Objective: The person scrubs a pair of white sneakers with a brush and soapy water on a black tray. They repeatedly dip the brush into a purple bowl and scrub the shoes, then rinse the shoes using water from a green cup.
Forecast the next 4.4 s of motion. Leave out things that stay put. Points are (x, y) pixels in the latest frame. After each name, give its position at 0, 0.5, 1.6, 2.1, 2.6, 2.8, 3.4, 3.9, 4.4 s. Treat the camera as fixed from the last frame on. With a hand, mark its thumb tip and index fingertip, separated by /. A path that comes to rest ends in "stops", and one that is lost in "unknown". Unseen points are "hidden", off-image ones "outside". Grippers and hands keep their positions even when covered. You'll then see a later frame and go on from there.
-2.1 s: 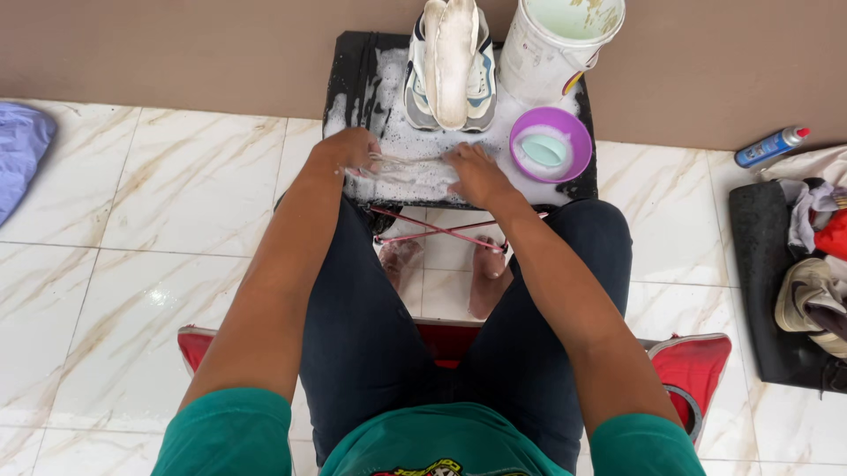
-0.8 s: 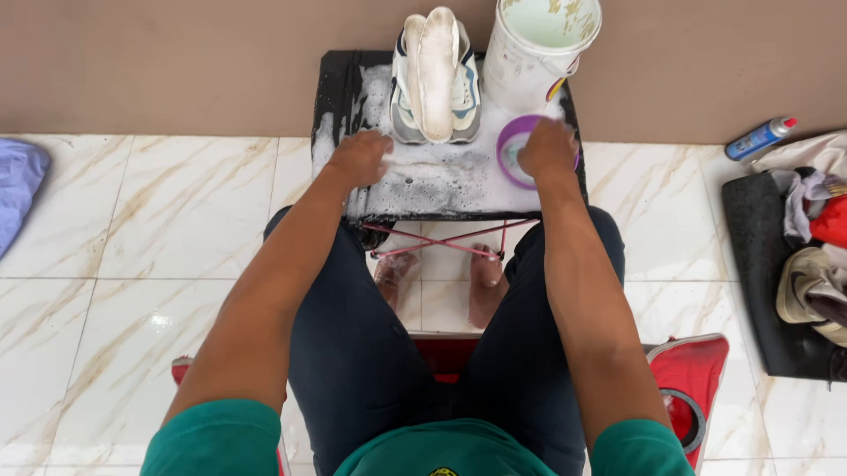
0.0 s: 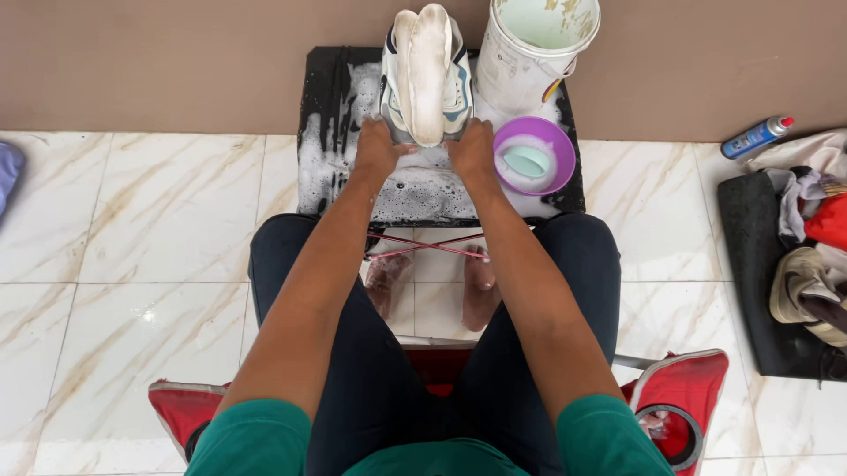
bundle of white shoelaces: (422, 169) (410, 168) (415, 179) (385, 182) (380, 186) (419, 182) (376, 195) stops
mint green scrub brush: (525, 163) (521, 160) (356, 181) (414, 173) (412, 170) (358, 186) (407, 175) (418, 168) (407, 169)
white and blue sneaker: (392, 90) (376, 96) stops
left hand: (418, 150)/(379, 118) (366, 179)/(364, 146) (359, 188)/(357, 181) (358, 191)/(354, 188) (356, 199)/(350, 193) (352, 201)/(348, 197) (347, 211)/(339, 207) stops
right hand: (446, 140)/(467, 127) (534, 137)/(545, 125) (352, 170)/(368, 176) (419, 163)/(431, 163) (410, 164)/(426, 162) (352, 180)/(367, 175) (405, 173)/(423, 166) (417, 165)/(432, 164) (402, 166)/(420, 164)

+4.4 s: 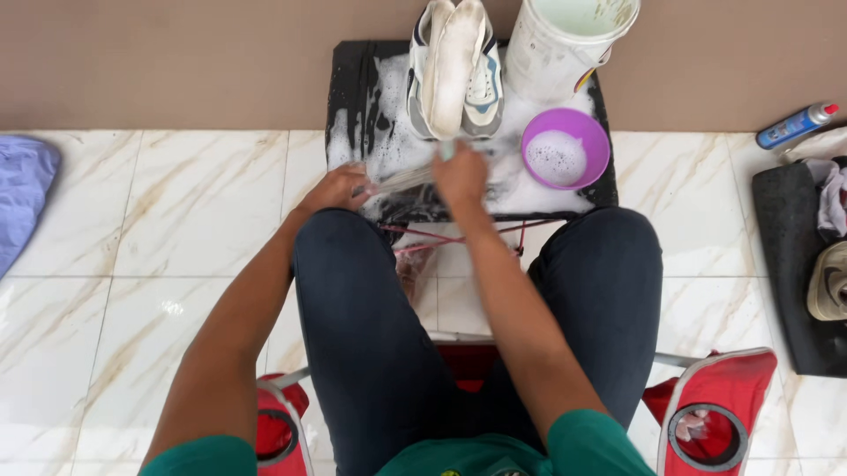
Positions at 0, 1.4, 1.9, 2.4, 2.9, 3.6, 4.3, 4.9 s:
bundle of white shoelaces: (409, 178) (404, 177) (398, 181) (393, 180) (382, 186) (390, 181) (403, 176) (398, 179)
mint green scrub brush: (447, 151) (445, 145) (433, 153) (418, 155) (404, 161) (415, 161) (453, 144) (446, 146)
left hand: (378, 191)/(372, 190) (371, 193)/(367, 192) (371, 192)/(368, 190) (368, 191)/(366, 190) (369, 194)/(367, 188) (366, 194)/(359, 197) (365, 191)/(359, 194) (361, 191)/(351, 194)
right hand: (434, 152)/(451, 150) (431, 147)/(447, 148) (417, 153)/(433, 154) (397, 162)/(413, 155) (387, 167)/(402, 162) (398, 161)/(415, 156) (437, 146)/(455, 147) (435, 147)/(451, 146)

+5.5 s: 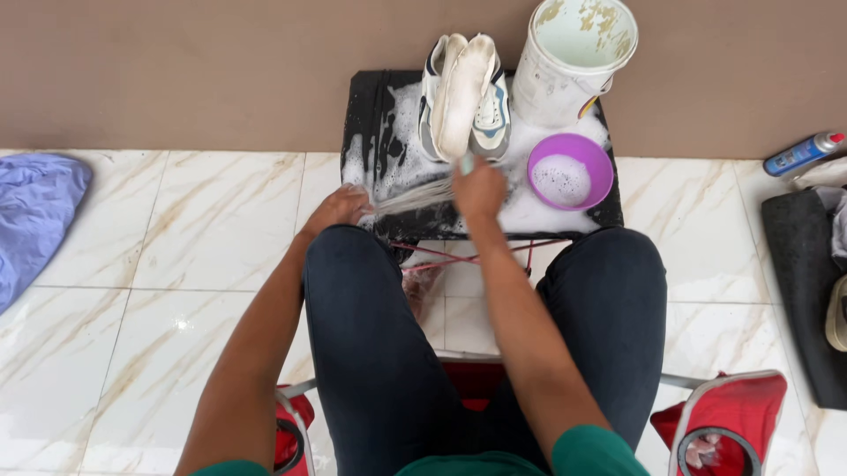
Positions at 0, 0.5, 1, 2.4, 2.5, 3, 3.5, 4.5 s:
bundle of white shoelaces: (414, 198) (419, 196) (416, 200) (418, 197) (404, 201) (417, 198) (422, 197) (440, 199)
mint green scrub brush: (467, 164) (471, 169) (464, 176) (474, 171) (434, 177) (469, 167) (476, 169) (376, 185)
right hand: (452, 165)/(468, 167) (461, 168)/(476, 172) (455, 178)/(471, 175) (465, 172)/(479, 176) (422, 184)/(437, 178) (457, 173)/(471, 173) (469, 170)/(482, 173) (369, 188)/(379, 179)

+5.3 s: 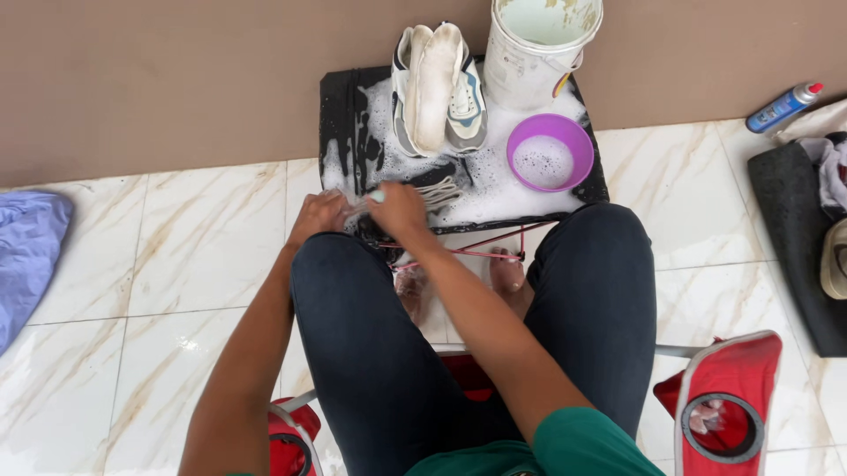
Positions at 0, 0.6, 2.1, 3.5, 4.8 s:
bundle of white shoelaces: (434, 194) (424, 185) (424, 186) (375, 209) (393, 206)
mint green scrub brush: (375, 197) (357, 196) (368, 196) (386, 184) (431, 171)
right hand: (363, 200)/(376, 202) (347, 195)/(360, 198) (357, 198)/(370, 194) (376, 188)/(389, 185) (422, 175)/(436, 175)

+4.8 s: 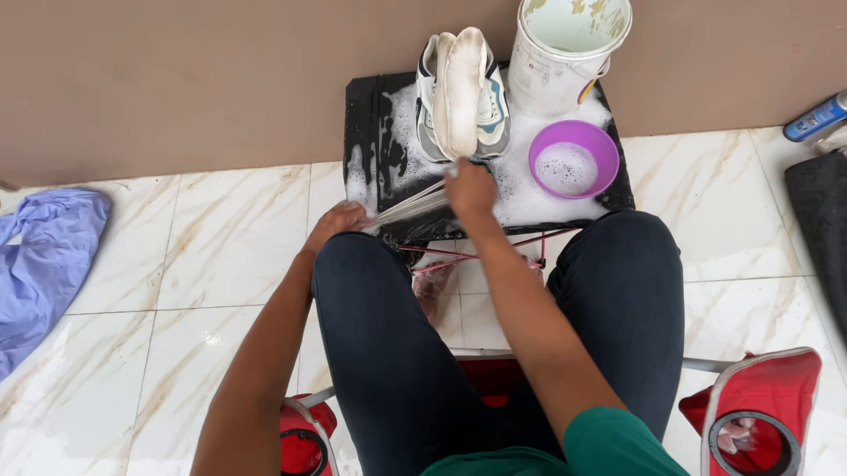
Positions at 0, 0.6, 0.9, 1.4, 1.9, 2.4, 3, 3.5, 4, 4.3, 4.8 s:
bundle of white shoelaces: (413, 205) (415, 208) (448, 197) (402, 205) (409, 202) stops
mint green scrub brush: (453, 171) (457, 169) (392, 188) (434, 166) (473, 160) (465, 170) (449, 174) (554, 129) (573, 156) stops
left hand: (374, 222)/(362, 226) (366, 224)/(360, 229) (367, 219)/(359, 225) (364, 215)/(358, 222) (363, 218)/(357, 222) (363, 222)/(358, 225) (365, 222)/(358, 224) (365, 225)/(361, 217) (366, 223)/(371, 209) (365, 221)/(370, 214) (361, 214)/(372, 205)
right hand: (443, 175)/(457, 175) (448, 171)/(462, 163) (379, 191)/(393, 189) (419, 172)/(438, 166) (469, 162)/(480, 165) (461, 172)/(470, 171) (442, 177)/(455, 166) (544, 128)/(575, 111) (444, 203)/(431, 168) (448, 201)/(440, 188) (456, 206)/(460, 204)

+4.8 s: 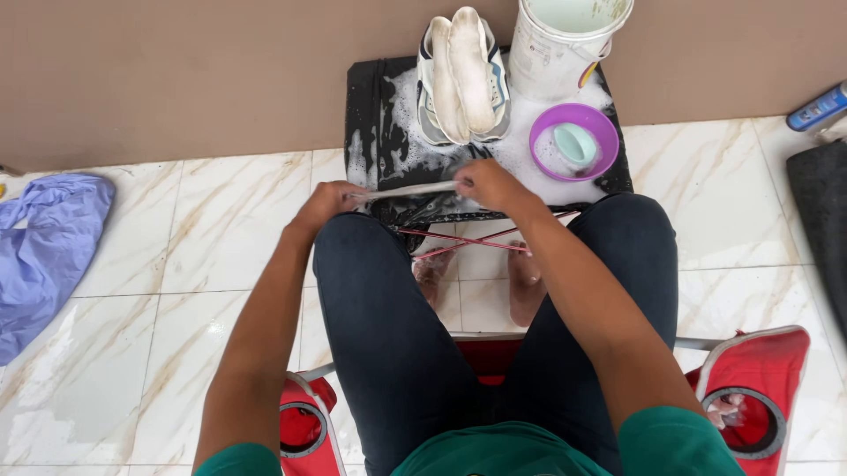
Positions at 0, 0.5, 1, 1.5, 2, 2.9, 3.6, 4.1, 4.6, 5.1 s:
bundle of white shoelaces: (409, 190) (423, 187) (425, 184) (431, 184) (428, 186) (401, 191) (446, 179) (444, 181) (443, 184) (449, 178)
mint green scrub brush: (573, 144) (573, 144) (573, 144) (559, 140) (522, 116) (414, 160) (387, 182) (380, 191) (376, 191) (384, 177)
left hand: (359, 201)/(371, 192) (377, 193)/(380, 190) (384, 195)/(392, 177) (382, 203)/(391, 181) (383, 196)/(385, 190) (381, 197)/(375, 198) (377, 203)/(374, 203) stops
right hand: (455, 193)/(459, 193) (471, 162)/(475, 164) (471, 165)/(469, 165) (565, 140)/(586, 110) (510, 123)/(525, 122) (403, 154)/(415, 153) (378, 180)/(392, 180) (366, 190)/(383, 191) (364, 189)/(381, 189) (370, 183)/(381, 182)

